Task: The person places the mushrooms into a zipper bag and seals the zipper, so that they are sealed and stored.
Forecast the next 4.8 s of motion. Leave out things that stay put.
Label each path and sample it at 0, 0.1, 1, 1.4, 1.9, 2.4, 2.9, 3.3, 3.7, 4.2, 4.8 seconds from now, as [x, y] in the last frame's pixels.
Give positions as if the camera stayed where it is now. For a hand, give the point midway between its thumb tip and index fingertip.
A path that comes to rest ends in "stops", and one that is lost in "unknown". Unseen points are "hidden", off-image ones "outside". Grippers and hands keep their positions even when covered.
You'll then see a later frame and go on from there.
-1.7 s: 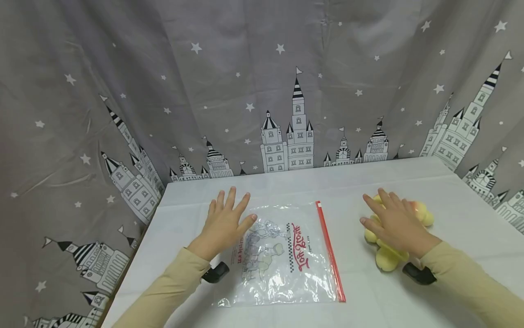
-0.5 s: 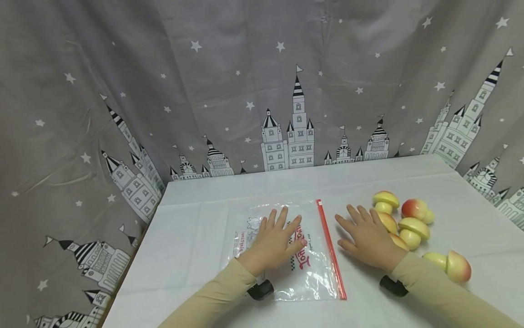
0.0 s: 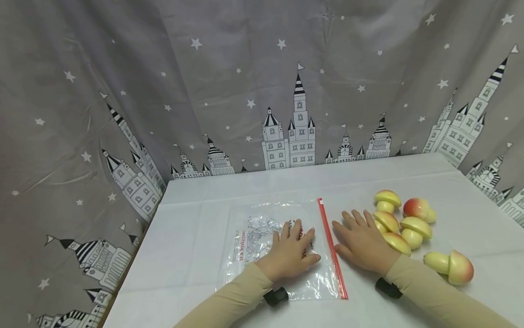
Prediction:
clear zipper bag with red zip: [282, 252] [282, 252] [279, 247] [277, 242] stops
right hand: [325, 234] [324, 234] [323, 242] [320, 237] [318, 235] [315, 237] [312, 239] [309, 242] stops

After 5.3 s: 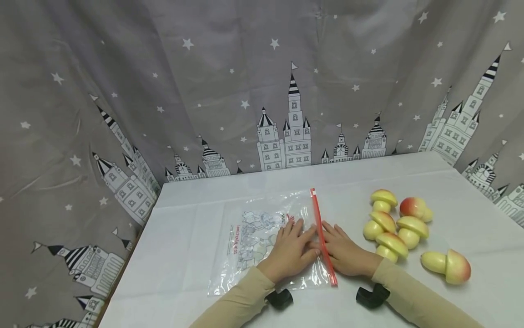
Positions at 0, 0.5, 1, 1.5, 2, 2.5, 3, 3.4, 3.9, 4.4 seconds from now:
left hand: [307, 236] [304, 236] [297, 235] [296, 236] [295, 235] [294, 235] [292, 234] [291, 232] [287, 226] [286, 224]

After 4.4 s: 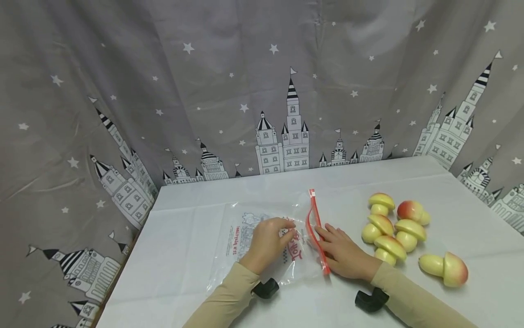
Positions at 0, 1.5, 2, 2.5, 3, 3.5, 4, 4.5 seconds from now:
yellow and red toy mushroom: [388, 251] [388, 251] [388, 251] [387, 253] [386, 253] [382, 257] [380, 255] [370, 248]
right hand: [306, 249] [365, 224] [375, 238] [374, 247] [373, 249] [363, 258] [360, 256] [350, 247]

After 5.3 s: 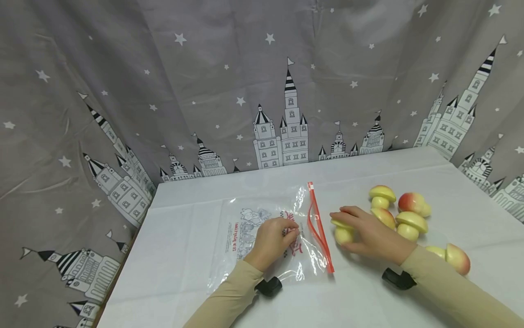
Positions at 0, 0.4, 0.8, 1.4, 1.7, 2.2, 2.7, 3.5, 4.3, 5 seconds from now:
yellow and red toy mushroom: [346, 230] [336, 227] [326, 227] [318, 225] [313, 225] [308, 224] [309, 225] [304, 222] [296, 220] [290, 217]
right hand: [326, 229] [318, 226] [308, 225] [301, 224] [298, 221] [297, 222] [301, 220] [296, 222] [290, 218] [284, 216]

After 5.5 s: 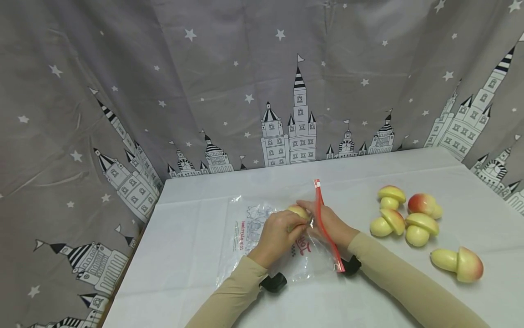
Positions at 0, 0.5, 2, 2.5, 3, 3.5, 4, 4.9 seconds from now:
right hand: [293, 214] [298, 214] [375, 213] [424, 225] [437, 239] [432, 253] [441, 256] [449, 252]

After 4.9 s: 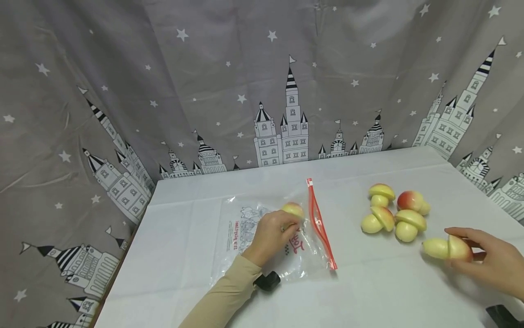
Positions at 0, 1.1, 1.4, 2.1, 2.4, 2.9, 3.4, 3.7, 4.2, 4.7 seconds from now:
yellow and red toy mushroom: [448, 250] [392, 207] [375, 207] [345, 209] [334, 211] [323, 215] [316, 220] [313, 221] [306, 219] [300, 214]
right hand: [436, 247] [383, 207] [363, 207] [333, 207] [323, 209] [311, 213] [306, 218] [304, 220] [295, 217] [291, 213]

